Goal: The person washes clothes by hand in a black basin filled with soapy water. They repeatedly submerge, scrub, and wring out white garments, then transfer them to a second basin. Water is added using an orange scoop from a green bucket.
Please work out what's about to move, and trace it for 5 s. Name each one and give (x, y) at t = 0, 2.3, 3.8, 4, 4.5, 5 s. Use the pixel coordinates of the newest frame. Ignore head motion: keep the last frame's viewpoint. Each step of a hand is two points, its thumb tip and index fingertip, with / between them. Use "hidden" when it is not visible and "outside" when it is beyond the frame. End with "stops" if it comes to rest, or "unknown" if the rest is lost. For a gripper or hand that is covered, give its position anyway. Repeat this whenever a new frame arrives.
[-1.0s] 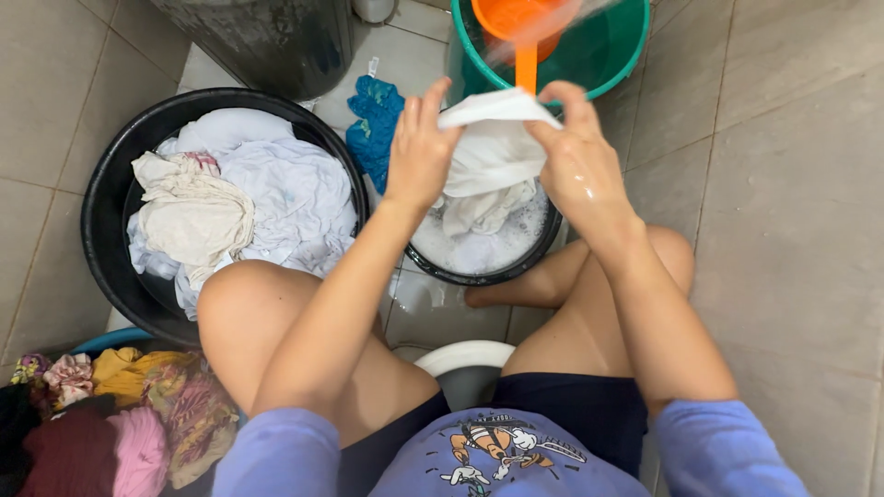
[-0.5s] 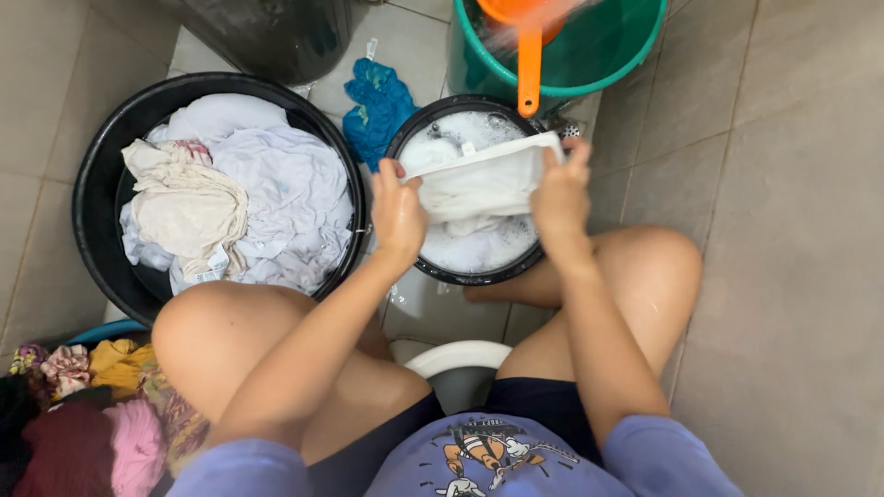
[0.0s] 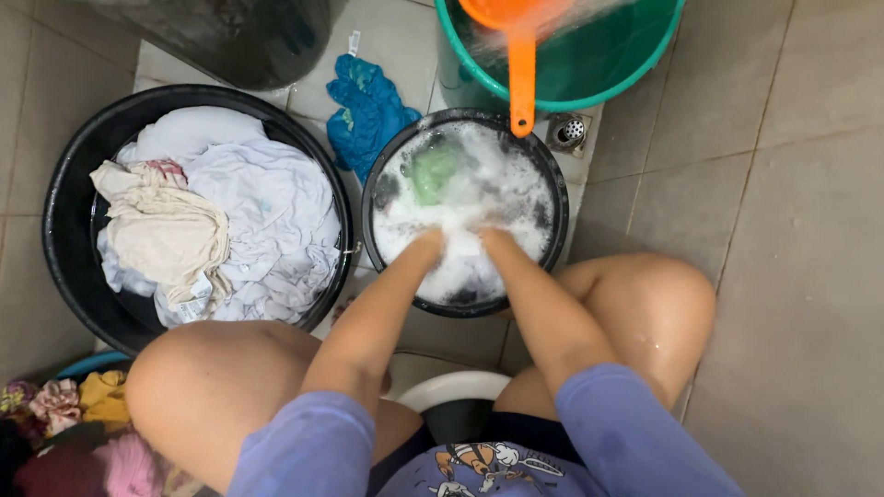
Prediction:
off-white garment: (463, 237) (609, 74) (470, 193) (466, 222) (575, 163) (597, 135)
left hand: (445, 243)/(449, 219) (426, 51)/outside (455, 200)/(443, 160) (471, 225)/(465, 199) (469, 109)/(485, 72) unknown
right hand: (490, 210)/(492, 192) (770, 24)/outside (514, 171)/(527, 161) (491, 205)/(503, 198) (697, 110)/(691, 140) (844, 19)/(792, 74)

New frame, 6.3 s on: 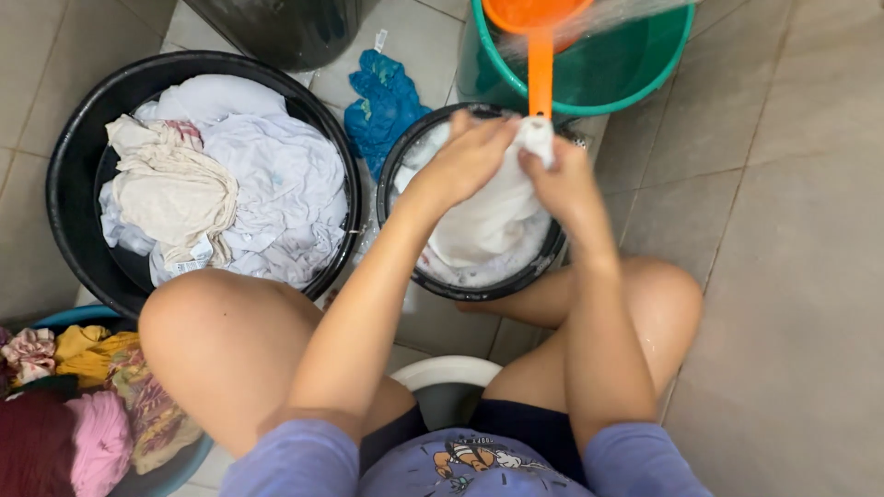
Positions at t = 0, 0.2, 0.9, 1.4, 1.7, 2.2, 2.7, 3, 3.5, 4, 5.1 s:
off-white garment: (490, 207) (482, 199) (509, 31) (553, 111) (474, 137) (481, 147) (501, 160) (473, 209) (496, 239) hidden (361, 36)
left hand: (509, 146)/(482, 112) (490, 212)/(456, 153) (484, 162)/(429, 71) (556, 91)/(555, 34) (445, 95)/(439, 33) (440, 75)/(478, 61) (470, 95)/(494, 112) (501, 151)/(513, 173) (545, 194)/(554, 189) (528, 288)/(522, 265) (259, 88)/(195, 14)
right hand: (520, 153)/(522, 141) (497, 164)/(500, 164) outside (602, 154)/(554, 171) (566, 142)/(515, 112) (545, 190)/(507, 170) (546, 155)/(535, 130) (478, 236)/(493, 223) (476, 312)/(469, 285) (477, 356)/(471, 341) outside

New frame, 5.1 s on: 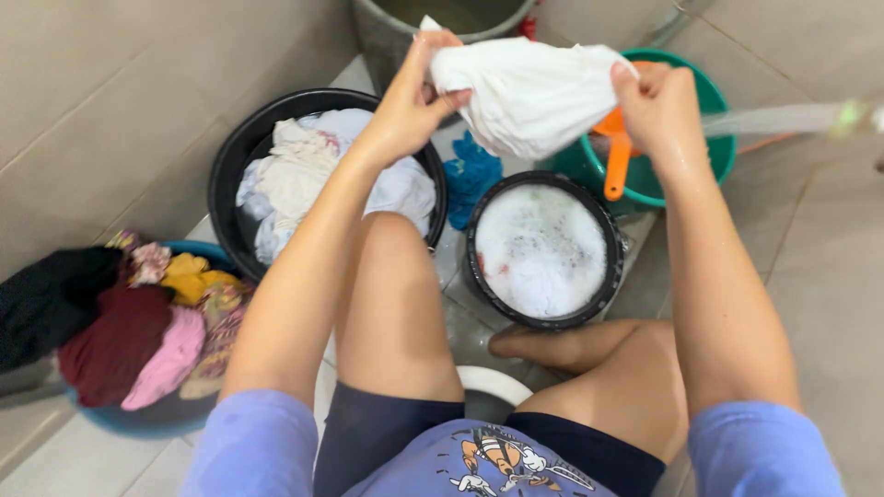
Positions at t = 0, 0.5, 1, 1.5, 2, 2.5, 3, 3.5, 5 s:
off-white garment: (532, 94) (399, 99) (334, 123) (351, 225) (361, 228) (360, 225) (345, 224) (362, 241) (375, 209)
left hand: (471, 97)/(459, 50) (304, 180)/(296, 157) (195, 143)/(194, 127) (343, 242)/(308, 216) (363, 265)/(334, 233) (337, 265)/(327, 234) (342, 197)/(329, 173) (336, 230)/(326, 230) (353, 243)/(331, 215)

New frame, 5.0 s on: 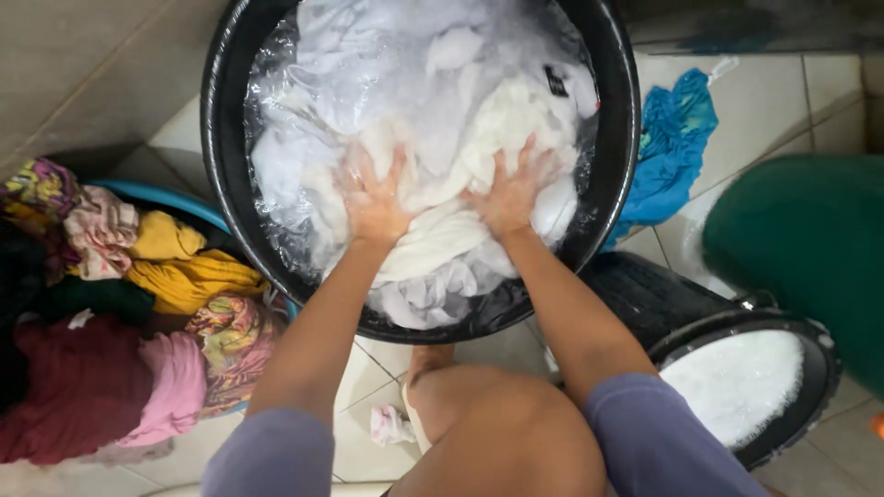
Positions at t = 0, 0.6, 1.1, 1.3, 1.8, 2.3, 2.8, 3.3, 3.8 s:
off-white garment: (477, 173) (472, 175) (495, 153) stops
light green garment: hidden hidden hidden hidden hidden (717, 350) outside (817, 446) (653, 271)
left hand: (424, 205)/(398, 148) (448, 274)/(450, 229) (424, 258)/(420, 223) (377, 201)/(334, 157) (416, 179)/(384, 142) (787, 317)/(798, 271) (778, 335)/(782, 305) outside (603, 312)/(628, 280)
right hand: (459, 190)/(499, 149) (453, 229)/(495, 181) (449, 222)/(488, 181) (418, 259)/(443, 211) (656, 310)/(663, 309) (737, 352)/(734, 349) outside (783, 422)/(768, 404) (650, 290)/(663, 285)

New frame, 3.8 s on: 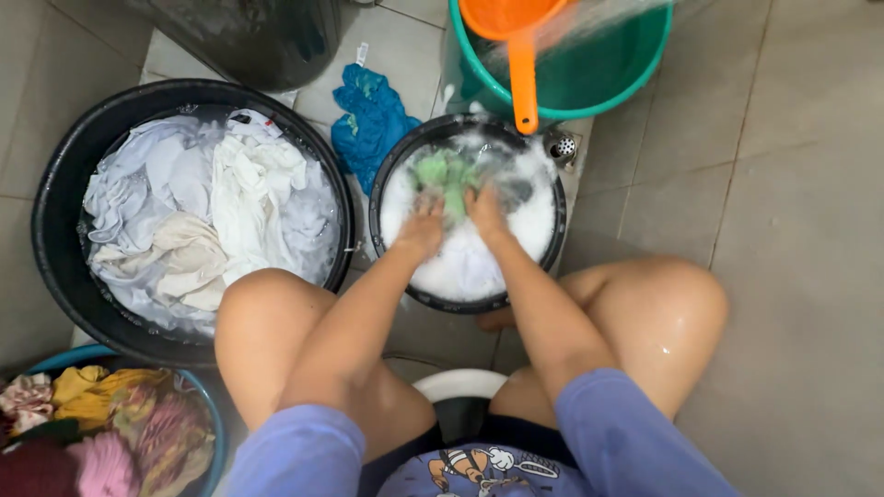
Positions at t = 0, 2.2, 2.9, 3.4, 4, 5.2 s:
light green garment: (447, 179) (596, 101) (441, 192) (573, 164) (455, 178) (474, 192)
orange plastic scoop: (514, 17) (514, 17) (514, 17) (514, 17) outside (600, 33)
left hand: (438, 230)/(437, 198) (439, 8)/outside (433, 204)/(424, 198) (459, 44)/(447, 54) (465, 232)/(460, 198) (444, 210)/(444, 193)
right hand: (463, 192)/(473, 181) outside (477, 187)/(481, 186) outside (516, 34)/(516, 23) (575, 100)/(572, 113)

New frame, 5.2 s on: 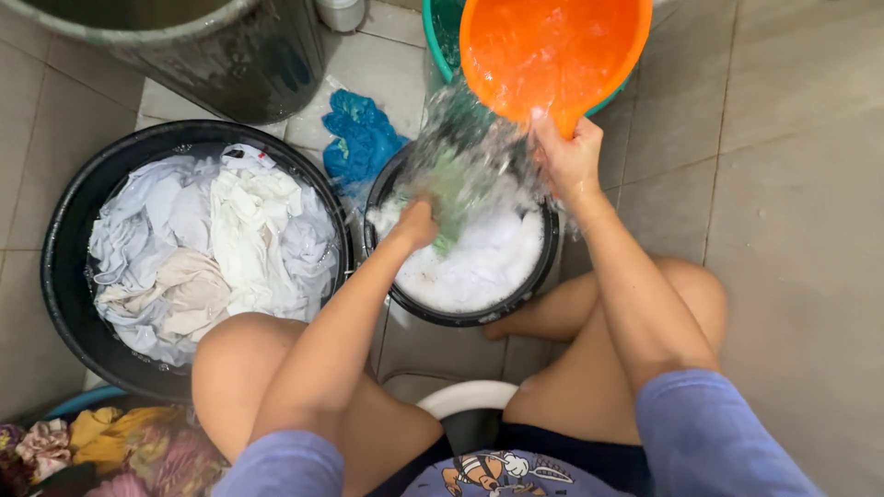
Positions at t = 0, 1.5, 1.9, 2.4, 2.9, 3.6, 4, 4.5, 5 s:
light green garment: (449, 200) (439, 173) (462, 172) (468, 162) stops
orange plastic scoop: (552, 52) (521, 31) (574, 54) (584, 85) (541, 55) (520, 30) stops
pale lavender-white garment: (486, 255) (486, 255) (486, 255) (486, 255) (496, 235) (485, 253) (472, 210) (452, 258) (525, 158)
left hand: (432, 221)/(432, 205) (459, 260)/(453, 214) (462, 238)/(451, 202) (452, 239)/(442, 201) (452, 255)/(455, 227) (444, 122)/(445, 111) (398, 112)/(401, 107) (443, 240)/(431, 226) (392, 170)/(362, 163)
right hand: (539, 113)/(539, 124) (539, 68)/(530, 109) (549, 103)/(548, 125) (571, 137)/(579, 144) (555, 64)/(568, 41) (517, 207)/(513, 206) (580, 139)/(561, 142) (458, 212)/(460, 199) (677, 31)/(711, 40)

